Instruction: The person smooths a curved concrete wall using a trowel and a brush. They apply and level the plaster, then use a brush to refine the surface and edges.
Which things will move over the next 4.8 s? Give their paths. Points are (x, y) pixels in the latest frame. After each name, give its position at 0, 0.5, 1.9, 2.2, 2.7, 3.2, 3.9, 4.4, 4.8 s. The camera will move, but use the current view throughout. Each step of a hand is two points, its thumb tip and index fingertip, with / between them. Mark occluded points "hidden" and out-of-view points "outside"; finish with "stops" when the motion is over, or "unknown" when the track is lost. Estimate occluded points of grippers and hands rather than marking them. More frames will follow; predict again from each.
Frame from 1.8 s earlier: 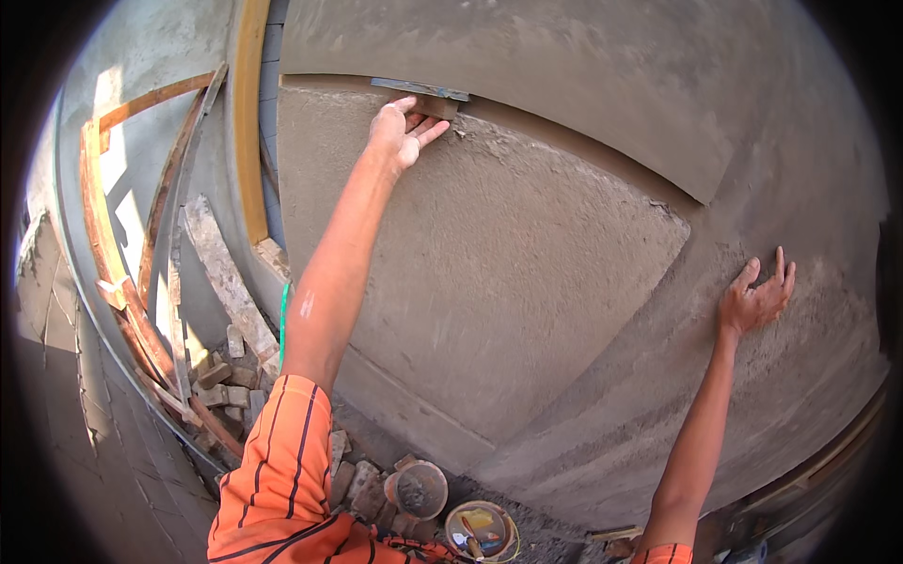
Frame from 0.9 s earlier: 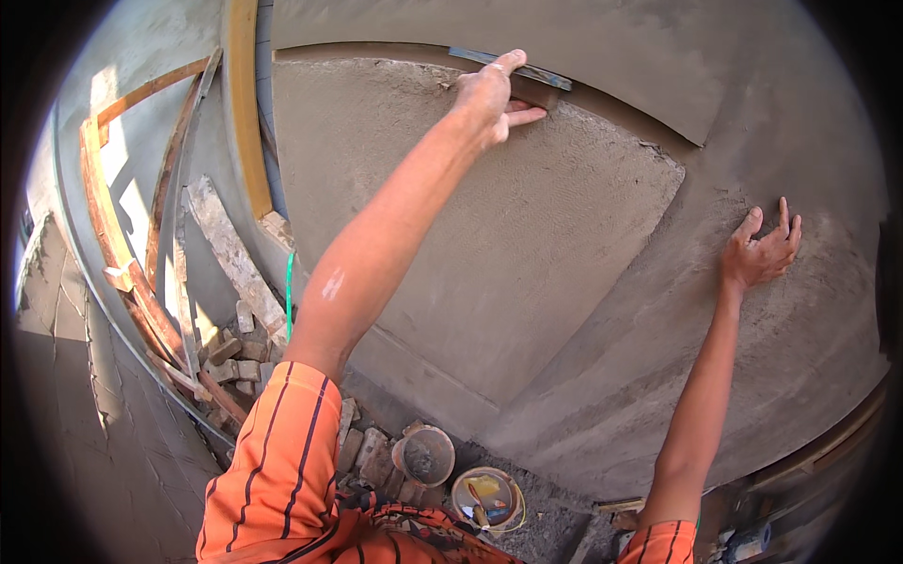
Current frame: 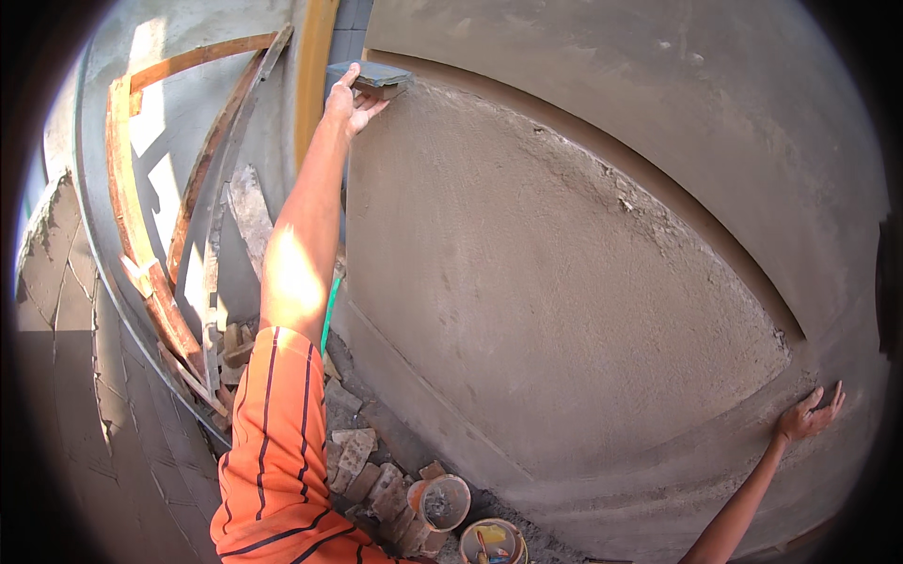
blue-faced plastering float: (372, 78) (374, 63) (394, 83) (370, 67) (390, 62) (499, 95) (664, 195) (754, 296) (779, 321)
left hand: (357, 63)/(361, 74) (353, 49)/(359, 63) (371, 67)/(372, 82) (351, 55)/(351, 66) (373, 48)/(374, 65) (499, 75)/(473, 86) (681, 187)/(628, 176) (780, 307)/(722, 265) (803, 331)/(764, 291)
right hand: (825, 388)/(841, 381) (826, 392)/(842, 384) (825, 384)/(840, 377) (828, 391)/(843, 383) (828, 387)/(842, 379) (823, 380)/(841, 373) (817, 374)/(838, 368) stops

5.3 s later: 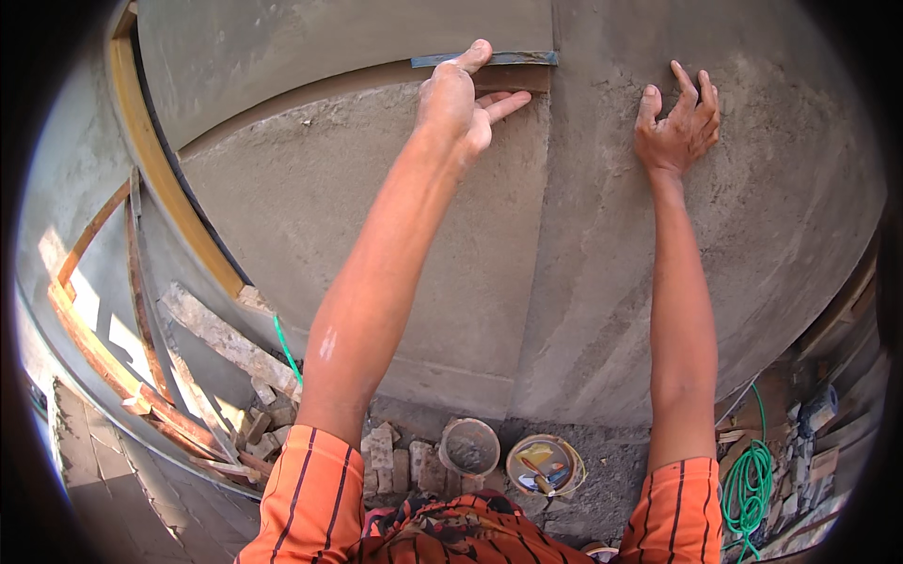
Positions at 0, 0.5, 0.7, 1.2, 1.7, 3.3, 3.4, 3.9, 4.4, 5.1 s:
blue-faced plastering float: (494, 65) (419, 67) (367, 76) (273, 120) (468, 77) (280, 290) (332, 357) (448, 484) (512, 486) (556, 453)
left hand: (481, 44)/(480, 59) (399, 51)/(412, 61) (342, 62)/(357, 72) (243, 114)/(261, 118) (464, 60)/(458, 72) (264, 290)/(274, 288) (321, 359)/(328, 359) (432, 488)/(440, 474) (401, 549)/(386, 535) outside
right hand: (651, 91)/(672, 65) (651, 91)/(672, 64) (651, 91)/(672, 64) (659, 91)/(680, 65) (651, 89)/(673, 62) (664, 87)/(686, 64) (669, 88)/(689, 66) (482, 501)/(458, 521) (516, 486)/(522, 485) (573, 455)/(557, 457)

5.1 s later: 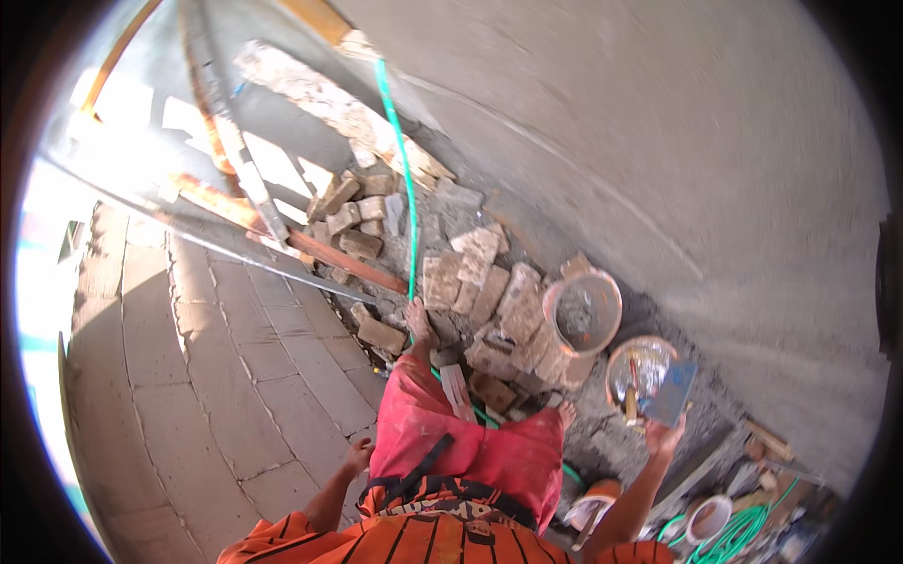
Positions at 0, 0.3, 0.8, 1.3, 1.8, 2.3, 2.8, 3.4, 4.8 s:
blue-faced plastering float: (672, 392) (650, 298) (337, 118) (292, 48) hidden hidden hidden hidden hidden
left hand: (376, 446)/(372, 440) (314, 299)/(307, 284) (246, 99)/(230, 104) (252, 101)/(245, 106) stops
right hand: (684, 411)/(670, 398) (668, 320)/(650, 309) (331, 118)/(358, 116) (282, 54)/(308, 37) unknown

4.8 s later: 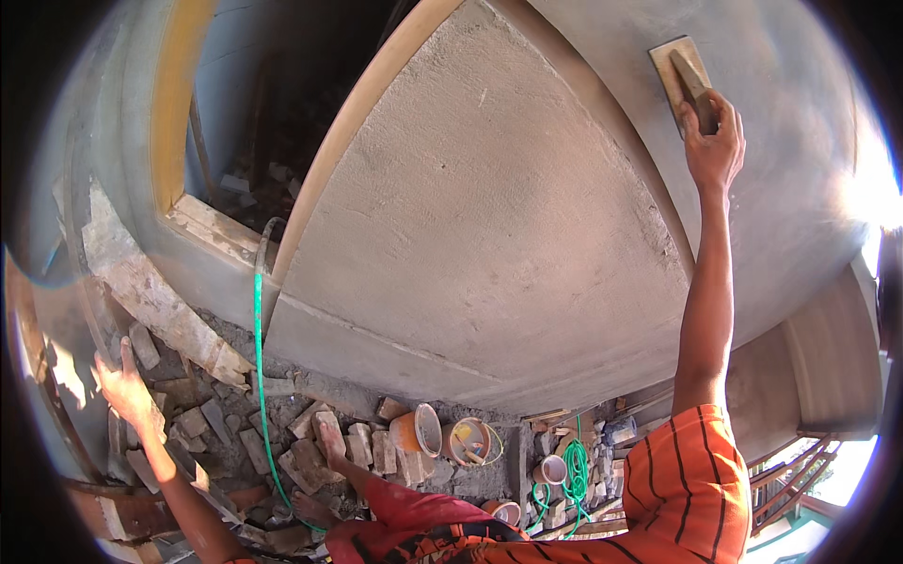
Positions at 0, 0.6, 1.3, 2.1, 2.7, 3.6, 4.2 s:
blue-faced plastering float: (684, 85) (611, 19) outside outside (635, 58) (710, 313) (708, 216)
left hand: (122, 339)/(101, 344) (118, 344)/(94, 349) (116, 345)/(101, 351) (119, 346)/(108, 346) (119, 340)/(98, 347) (132, 310)/(101, 306) (151, 290)/(119, 284)
right hand: (691, 107)/(708, 92) (622, 24)/outside outside outside (647, 86)/(664, 65) (706, 314)/(708, 323) (697, 228)/(712, 232)

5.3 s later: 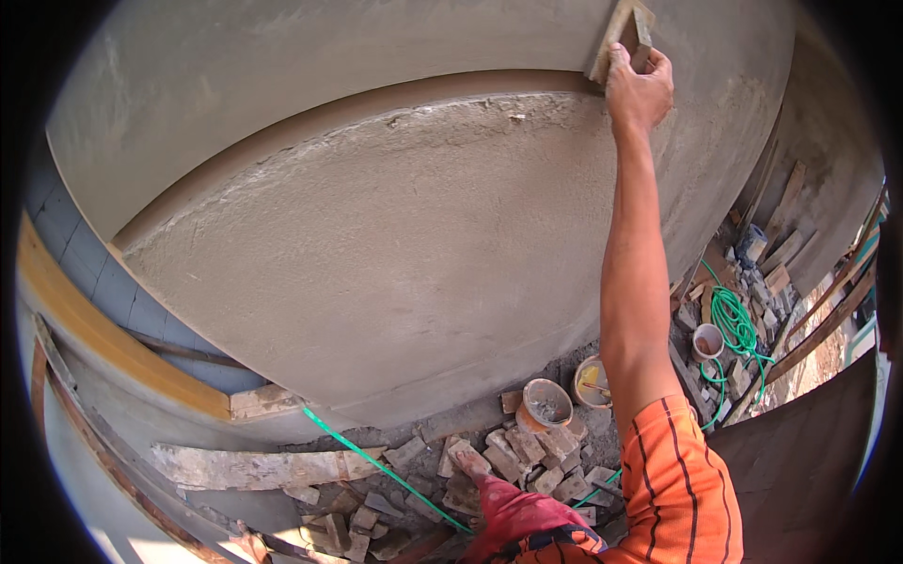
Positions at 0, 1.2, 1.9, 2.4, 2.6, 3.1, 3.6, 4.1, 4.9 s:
blue-faced plastering float: (622, 42) (654, 95) (662, 111) (604, 82) (577, 101) (192, 243) (134, 246) (167, 199) (579, 166)
left hand: (240, 516)/(227, 524) (239, 467)/(220, 469) (239, 466)/(221, 467) (237, 487)/(220, 489) (235, 510)/(219, 511) (241, 519)/(229, 534) (246, 517)/(231, 530) stops
right hand: (610, 43)/(639, 47) (669, 107)/(661, 100) (670, 121)/(659, 110) (617, 93)/(605, 87) (575, 113)/(574, 107) (189, 267)/(204, 234) (133, 264)/(143, 242) (164, 223)/(182, 199) (601, 188)/(584, 182)

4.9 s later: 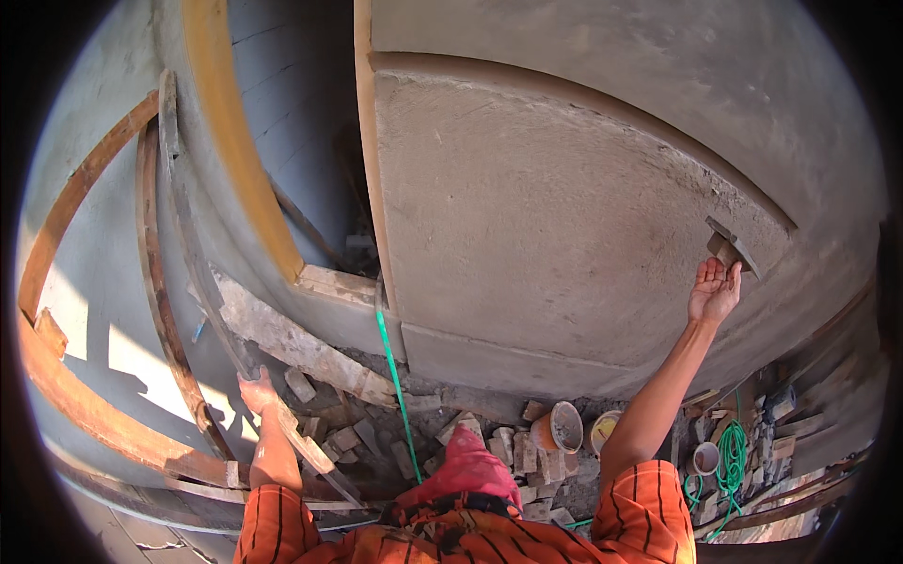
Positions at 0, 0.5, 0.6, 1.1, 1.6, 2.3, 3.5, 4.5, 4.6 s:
blue-faced plastering float: (731, 247) (513, 377) (493, 395) (476, 386) (479, 338) (495, 339) (507, 379) stops
left hand: (264, 368)/(238, 371) (265, 368)/(242, 374) (266, 371)/(242, 378) (268, 372)/(250, 383) (265, 374)/(251, 385) (262, 388)/(240, 393) (394, 71)/(373, 49) (385, 59)/(366, 42) (387, 58)/(367, 41)
right hand: (736, 268)/(728, 258) (525, 380)/(513, 379) (508, 394)/(497, 394) (487, 386)/(480, 385) (490, 330)/(482, 332) (504, 337)/(502, 339) (514, 381)/(514, 383) (522, 379)/(523, 381) (521, 378)/(522, 381)

